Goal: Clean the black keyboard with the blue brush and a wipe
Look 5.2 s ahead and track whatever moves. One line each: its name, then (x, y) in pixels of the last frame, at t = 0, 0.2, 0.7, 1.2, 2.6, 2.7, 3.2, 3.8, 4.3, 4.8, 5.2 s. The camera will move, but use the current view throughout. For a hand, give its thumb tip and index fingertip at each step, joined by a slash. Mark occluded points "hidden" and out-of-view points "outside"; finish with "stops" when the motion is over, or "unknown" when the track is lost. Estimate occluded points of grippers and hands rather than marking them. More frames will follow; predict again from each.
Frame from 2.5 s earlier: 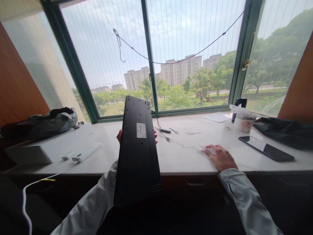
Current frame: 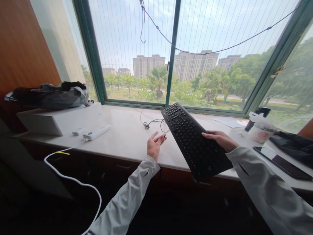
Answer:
black keyboard: (192, 139) (190, 147) (188, 153) (189, 156) stops
left hand: (164, 135)/(160, 131) (171, 139)/(168, 134) (174, 147)/(172, 143) (173, 148)/(172, 144) (139, 125)/(135, 126) (134, 123)/(131, 124) (137, 123)/(136, 123) (141, 133)/(140, 132) (145, 135)/(145, 134) (147, 134)/(146, 133) (148, 135)/(148, 136)
right hand: (201, 134)/(197, 135) (198, 143)/(195, 143) (196, 149)/(193, 150) (196, 150)/(191, 152) stops

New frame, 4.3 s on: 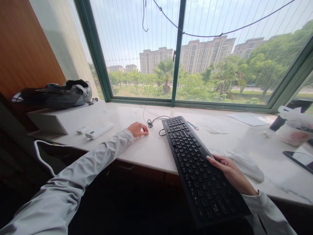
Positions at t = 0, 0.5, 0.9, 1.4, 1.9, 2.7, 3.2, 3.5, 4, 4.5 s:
black keyboard: (197, 163) (197, 163) (197, 163) (197, 161) (194, 157) (196, 159) (169, 127) (166, 137) (177, 136) (175, 136)
small black keycap: (147, 134) (149, 136) (149, 135) (152, 131) hidden hidden hidden hidden hidden (159, 115)
left hand: (148, 134)/(148, 133) (150, 134)/(149, 132) (151, 135)/(151, 135) (153, 133)/(153, 131) (160, 115)/(161, 114) (162, 112)/(162, 111) (144, 93)/(146, 97) (151, 112)/(152, 115) (156, 131)/(161, 129) (157, 131)/(158, 121)
right hand: (207, 156)/(199, 156) (206, 156)/(199, 156) (207, 156)/(199, 156) (206, 156)/(199, 156) (207, 155)/(197, 154) (205, 151)/(197, 154) (194, 138)/(187, 134) (191, 145)/(180, 142) (188, 141)/(180, 139) (183, 140)/(176, 138)

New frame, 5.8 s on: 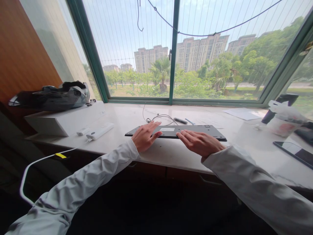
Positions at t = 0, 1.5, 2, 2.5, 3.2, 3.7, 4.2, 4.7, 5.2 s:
black keyboard: (176, 133) (180, 136) (182, 137) (182, 136) (183, 137) (185, 136) (179, 138) (186, 138) (192, 125)
left hand: (162, 133)/(162, 125) (128, 117)/(127, 115) (133, 114)/(130, 115) (135, 112)/(133, 113) (164, 132)/(164, 124) (160, 133)/(160, 127) (180, 146)/(182, 133) (158, 136)/(161, 126) (136, 118)/(137, 119)
right hand: (185, 137)/(179, 136) (195, 140)/(183, 137) (198, 144)/(185, 140) (197, 143)/(184, 139) (192, 145)/(184, 140) (194, 144)/(185, 139) (188, 147)/(181, 141) (197, 145)/(186, 141) (201, 120)/(198, 118)

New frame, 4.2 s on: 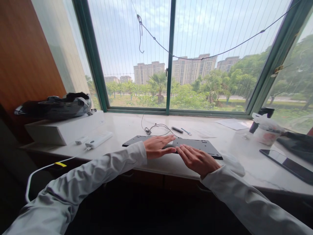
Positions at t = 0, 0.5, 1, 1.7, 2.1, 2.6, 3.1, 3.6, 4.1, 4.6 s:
black keyboard: (175, 146) (182, 146) (186, 133) (167, 149) (154, 151) (148, 144) (153, 151) (167, 153) (170, 151) (170, 151)
left hand: (176, 153)/(178, 141) (156, 144)/(159, 135) (136, 127)/(137, 127) (159, 147)/(161, 149) (145, 146)/(150, 149) (136, 138)/(140, 142) (138, 140)/(141, 145) (152, 141)/(155, 144) (155, 145)/(160, 141) (154, 150)/(161, 141)
right hand: (184, 153)/(177, 148) (191, 151)/(181, 148) (194, 129)/(191, 127) (178, 152)/(175, 152) (162, 155)/(164, 154) (179, 147)/(176, 147) (184, 139)/(182, 140) (195, 137)/(194, 136) (191, 137)/(191, 137) (187, 139)/(187, 139)

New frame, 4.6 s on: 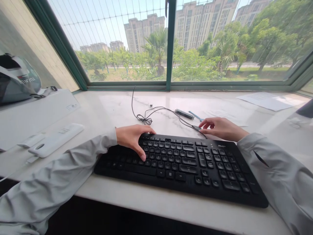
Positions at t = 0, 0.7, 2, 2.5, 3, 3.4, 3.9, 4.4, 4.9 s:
black-handled keycap puller: (184, 114) (184, 114) (184, 114) (184, 114) (184, 114) (184, 114) (187, 114) (178, 99) (168, 111)
left hand: (144, 160)/(158, 138) (144, 160)/(156, 136) (143, 158)/(153, 137) (140, 154)/(148, 136) (141, 147)/(146, 135) (146, 127)/(142, 127) (144, 123)/(140, 125) (169, 104)/(167, 113) (181, 105)/(177, 115)
right hand: (200, 131)/(200, 129) (200, 128)/(199, 127) (205, 143)/(212, 145) (198, 140)/(205, 142) (203, 124)/(206, 128) (198, 119)/(200, 119) (203, 120)/(202, 120) (197, 111)/(195, 111) (230, 123)/(229, 113)

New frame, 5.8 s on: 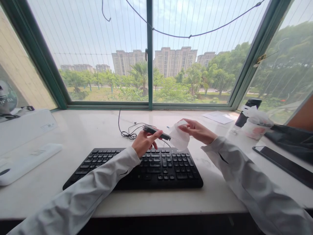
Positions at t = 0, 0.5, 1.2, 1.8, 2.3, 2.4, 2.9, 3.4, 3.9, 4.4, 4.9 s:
black-handled keycap puller: (157, 133) (161, 134) (168, 127) (170, 129) (174, 133) (175, 133) (175, 133) (175, 135) (179, 132) (172, 125) (168, 123)
white wipe: (179, 136) (199, 141) hidden hidden hidden hidden hidden hidden hidden hidden hidden
left hand: (163, 130)/(161, 133) (165, 129)/(164, 136) (171, 118)/(169, 124) (180, 126)/(171, 136) (186, 133)/(175, 141) (188, 135)/(176, 143) (186, 135)/(176, 141) (185, 132)/(177, 142) (189, 140)/(182, 140) (182, 129)/(177, 131) (181, 123)/(175, 129)
right hand: (179, 125)/(177, 127) (192, 138)/(193, 137) (179, 140)/(181, 147) (178, 136)/(177, 141) (177, 138)/(178, 145) (177, 138)/(178, 145) (177, 139)/(177, 145) (178, 152)/(175, 150) (173, 150)/(172, 150) (173, 147)/(176, 145) (177, 135)/(174, 139)

